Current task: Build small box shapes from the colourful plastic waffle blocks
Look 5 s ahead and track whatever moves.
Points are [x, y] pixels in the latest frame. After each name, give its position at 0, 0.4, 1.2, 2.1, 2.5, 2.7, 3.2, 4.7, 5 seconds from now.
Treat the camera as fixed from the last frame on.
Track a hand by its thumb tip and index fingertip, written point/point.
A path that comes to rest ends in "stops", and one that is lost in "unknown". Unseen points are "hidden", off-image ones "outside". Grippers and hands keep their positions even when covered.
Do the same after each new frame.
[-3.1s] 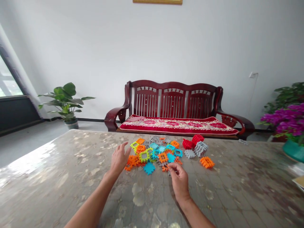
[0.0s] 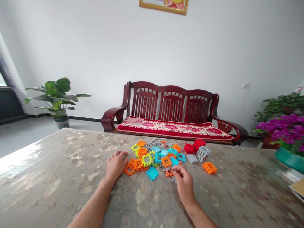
grey lattice waffle block: hidden hidden hidden [152, 141] [156, 141] [163, 145] [180, 165] [194, 165] [194, 166]
right hand: [175, 170]/[172, 171] [169, 160]/[166, 159] [154, 142]/[150, 138] [154, 143]/[151, 137] [158, 146]/[154, 137] [166, 150]/[162, 139] [186, 169]/[179, 156] [192, 166]/[196, 154] [194, 168]/[197, 156]

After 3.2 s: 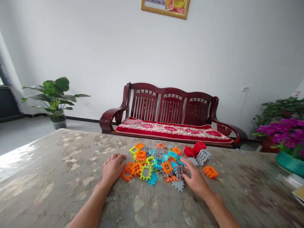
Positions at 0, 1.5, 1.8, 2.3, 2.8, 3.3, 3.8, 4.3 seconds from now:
grey lattice waffle block: [180, 170] [195, 169] [195, 170] stops
right hand: [186, 174]/[179, 160] [193, 171]/[197, 158] [195, 173]/[197, 160] [196, 175]/[197, 163] [197, 174]/[196, 163] [180, 186]/[183, 182] [179, 189]/[177, 177] [184, 186]/[179, 176]

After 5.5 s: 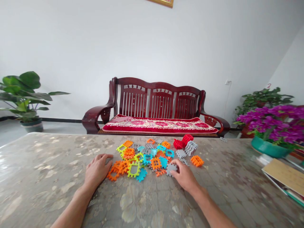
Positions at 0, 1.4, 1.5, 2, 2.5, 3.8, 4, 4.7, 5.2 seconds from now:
grey solid waffle block: [172, 169] [166, 160] [166, 160] [166, 159] [171, 155] [180, 153] stops
right hand: [174, 172]/[171, 165] [168, 165]/[163, 159] [168, 166]/[163, 160] [169, 164]/[164, 160] [173, 160]/[170, 157] [181, 160]/[178, 159] [180, 160]/[178, 159] [184, 158]/[179, 152] [184, 159]/[179, 157]

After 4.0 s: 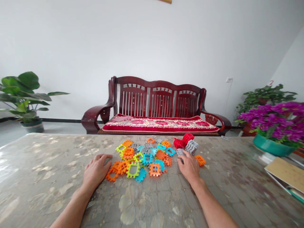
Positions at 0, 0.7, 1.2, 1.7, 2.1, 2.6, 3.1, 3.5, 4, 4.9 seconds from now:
orange window waffle block: [155, 169] [155, 169] [155, 169] [155, 169] [155, 169] [154, 174] [151, 183] stops
blue solid waffle block: [161, 165] [161, 165] [161, 165] [161, 165] [159, 166] [161, 170] [166, 164] stops
right hand: [180, 159]/[178, 158] [184, 158]/[180, 152] [184, 158]/[179, 157] [181, 159]/[175, 158] [159, 175]/[158, 161] [163, 172]/[156, 166] [166, 165]/[163, 157] [169, 163]/[165, 154] [171, 162]/[166, 153] [151, 198]/[147, 178]

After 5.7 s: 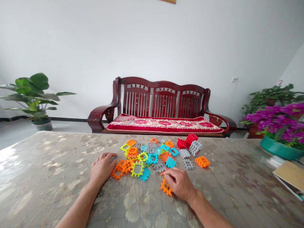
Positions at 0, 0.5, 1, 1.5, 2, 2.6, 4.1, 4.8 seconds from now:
orange window waffle block: [167, 187] [168, 187] [167, 184] [183, 158] [209, 176] stops
right hand: [166, 175]/[163, 177] [170, 194]/[163, 184] [172, 191]/[163, 178] [183, 161]/[181, 149] [210, 154]/[209, 148] [204, 158]/[212, 154] [201, 161]/[206, 154] [197, 160]/[203, 152]

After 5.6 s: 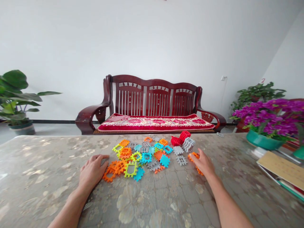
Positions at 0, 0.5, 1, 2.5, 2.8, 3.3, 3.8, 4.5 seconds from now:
orange window waffle block: [200, 171] [202, 170] [205, 167] [209, 161] [197, 155] [194, 155] stops
right hand: [192, 154]/[198, 149] [202, 167]/[200, 160] [203, 172]/[205, 167] [206, 160]/[209, 153] [195, 154]/[198, 147] [191, 156]/[196, 147] stops

